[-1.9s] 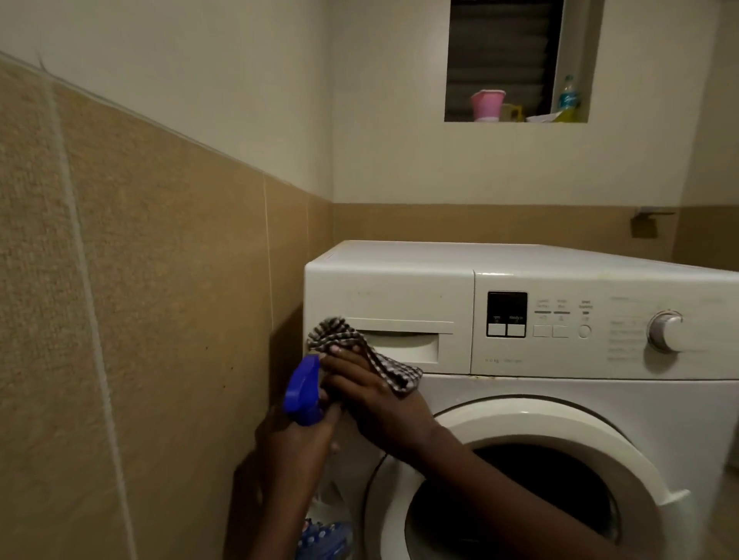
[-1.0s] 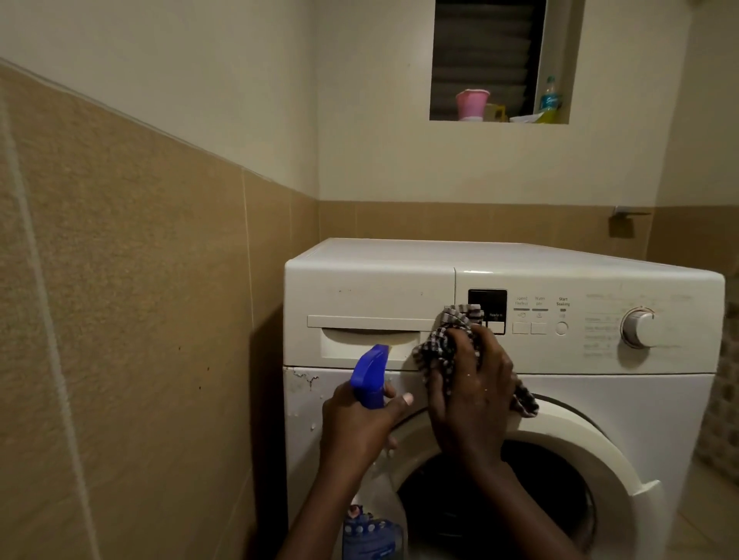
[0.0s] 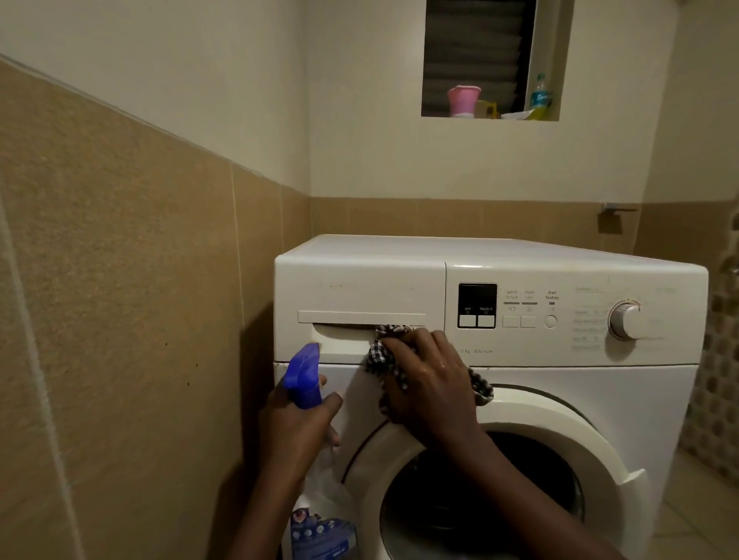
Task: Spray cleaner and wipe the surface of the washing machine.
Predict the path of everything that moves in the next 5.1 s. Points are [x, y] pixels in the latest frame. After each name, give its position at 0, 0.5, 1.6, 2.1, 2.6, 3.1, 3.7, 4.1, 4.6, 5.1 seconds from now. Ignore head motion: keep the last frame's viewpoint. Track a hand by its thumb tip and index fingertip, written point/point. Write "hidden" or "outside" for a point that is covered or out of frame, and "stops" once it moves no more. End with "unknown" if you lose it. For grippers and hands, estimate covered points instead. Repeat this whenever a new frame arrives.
clear spray bottle with blue trigger head: [319, 479] [379, 442] [371, 489] [338, 478] [290, 468] [339, 491] [459, 429] [491, 427] [463, 475] [430, 489]
black and white checkered cloth: [406, 360] [463, 369] [431, 366] [363, 293] [312, 312] [426, 364] [594, 339] [626, 331] [566, 302] [478, 349]
left hand: [337, 393]/[323, 382] [413, 353]/[398, 343] [398, 405]/[383, 396] [357, 387]/[343, 388] [286, 376]/[282, 385] [351, 408]/[344, 395] [492, 335]/[475, 333] [543, 337]/[513, 333] [513, 397]/[483, 384] [454, 406]/[435, 396]
right hand: [392, 371]/[390, 341] [454, 390]/[457, 347] [414, 397]/[411, 359] [346, 331]/[338, 288] [282, 346]/[262, 318] [418, 381]/[399, 359] [599, 354]/[619, 315] [633, 347]/[656, 310] [575, 308]/[593, 275] [459, 375]/[446, 343]

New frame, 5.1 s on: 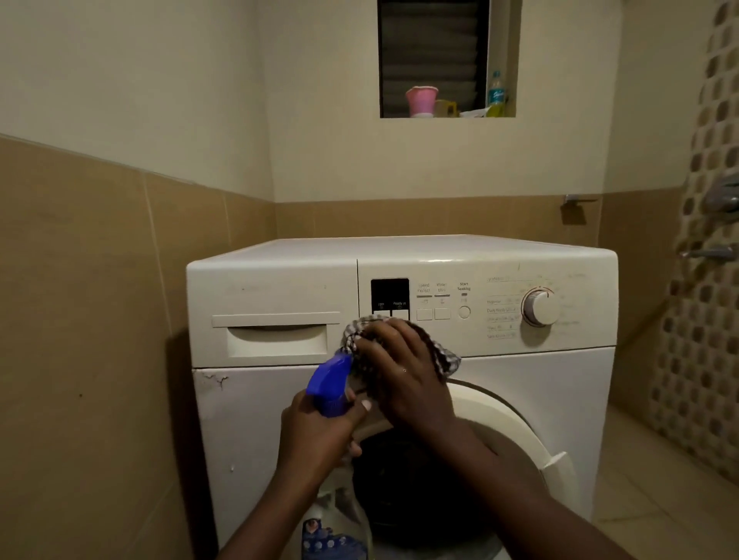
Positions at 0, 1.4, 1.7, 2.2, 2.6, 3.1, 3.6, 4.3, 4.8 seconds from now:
clear spray bottle with blue trigger head: [337, 485] [328, 466] [336, 462] [394, 411] [434, 421] [416, 464] [383, 459] [351, 438] [325, 460]
black and white checkered cloth: [393, 344] [386, 330] [442, 355] [521, 340] [565, 306] [486, 355] [491, 284] [429, 312] [425, 355]
left hand: [366, 401]/[349, 393] [356, 380]/[344, 375] [366, 381]/[356, 372] [440, 322]/[421, 319] [496, 341]/[470, 340] [467, 393]/[443, 380] [419, 392]/[403, 378] [380, 357]/[369, 351] [356, 379]/[347, 371]
right hand: [375, 371]/[361, 340] [372, 349]/[364, 325] [432, 375]/[424, 337] [528, 350]/[531, 314] [580, 319]/[586, 278] [489, 361]/[495, 325] [488, 283]/[506, 253] [406, 325]/[394, 288] [402, 376]/[404, 332]

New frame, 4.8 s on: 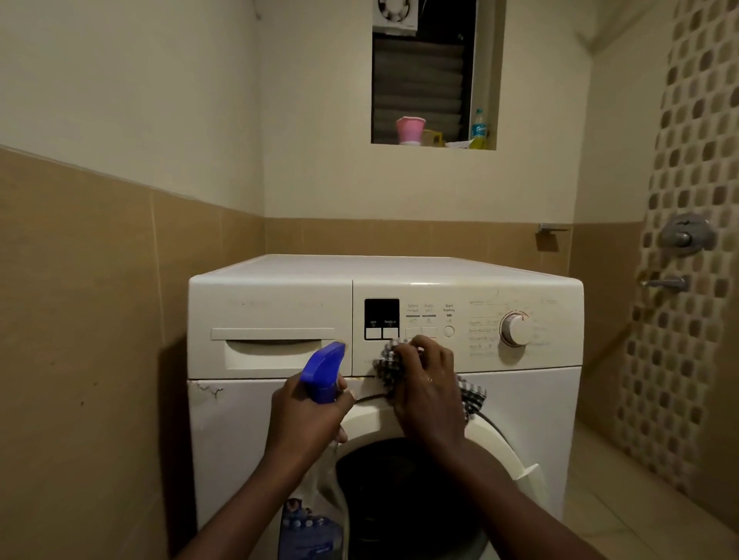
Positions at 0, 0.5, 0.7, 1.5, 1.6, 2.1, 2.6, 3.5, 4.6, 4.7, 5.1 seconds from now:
clear spray bottle with blue trigger head: [319, 471] [330, 467] [336, 466] [453, 418] [471, 405] [520, 406] [479, 449] [455, 460] [451, 445] [451, 445] [445, 445]
black and white checkered cloth: [413, 372] [402, 328] [408, 367] [535, 371] [553, 357] [656, 278] [604, 340] [513, 374] [489, 300] [479, 329] [524, 373]
left hand: [349, 393]/[341, 386] [358, 392]/[348, 386] [361, 393]/[352, 388] [479, 347]/[470, 350] [499, 334]/[486, 337] [576, 344]/[547, 333] [521, 387]/[499, 382] [479, 392]/[466, 396] [479, 389]/[466, 389] [473, 393]/[456, 392] [472, 391]/[454, 386]
right hand: [391, 391]/[395, 350] [380, 334]/[377, 299] [390, 377]/[381, 347] [543, 379]/[542, 344] [564, 365]/[563, 333] [678, 287]/[681, 254] [621, 341]/[624, 315] [522, 376]/[529, 356] [475, 306]/[468, 282] [454, 341]/[451, 316] [530, 381]/[527, 350]

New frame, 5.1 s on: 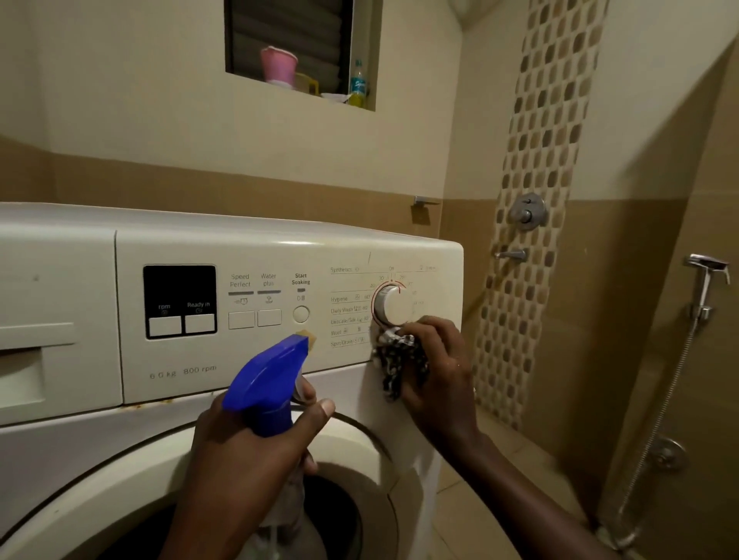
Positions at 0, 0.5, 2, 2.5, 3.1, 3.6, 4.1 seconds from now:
clear spray bottle with blue trigger head: [284, 494] [280, 491] hidden hidden [152, 498] [304, 464] [240, 471]
black and white checkered cloth: [398, 358] [390, 264] hidden hidden [299, 357] [400, 379] [318, 331]
right hand: [405, 366]/[403, 329] [385, 268]/[382, 243] unknown

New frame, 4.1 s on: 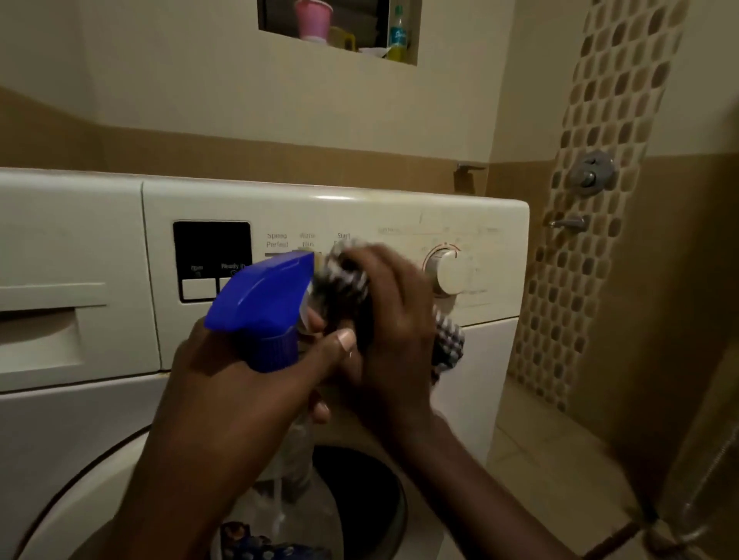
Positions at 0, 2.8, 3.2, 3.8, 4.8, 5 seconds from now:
clear spray bottle with blue trigger head: [283, 450] hidden [180, 500] [385, 419] outside outside
black and white checkered cloth: [364, 298] [373, 226] [316, 255] [484, 151] outside hidden
right hand: [337, 305]/[355, 251] [364, 203]/[346, 176] [328, 246]/[314, 198] [503, 151]/[500, 102] outside outside

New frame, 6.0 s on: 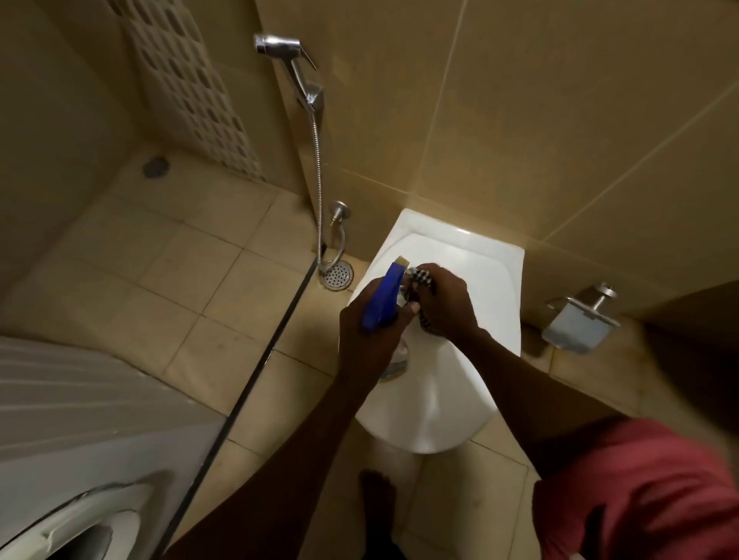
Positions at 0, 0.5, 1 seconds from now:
clear spray bottle with blue trigger head: [388, 324] [386, 335] [393, 365]
black and white checkered cloth: [421, 291] [419, 317] [424, 320]
left hand: [418, 304]/[397, 286] [401, 339]/[399, 328] [425, 379]/[395, 342]
right hand: [420, 282]/[414, 281] [417, 300]/[426, 297] [453, 299]/[453, 299]

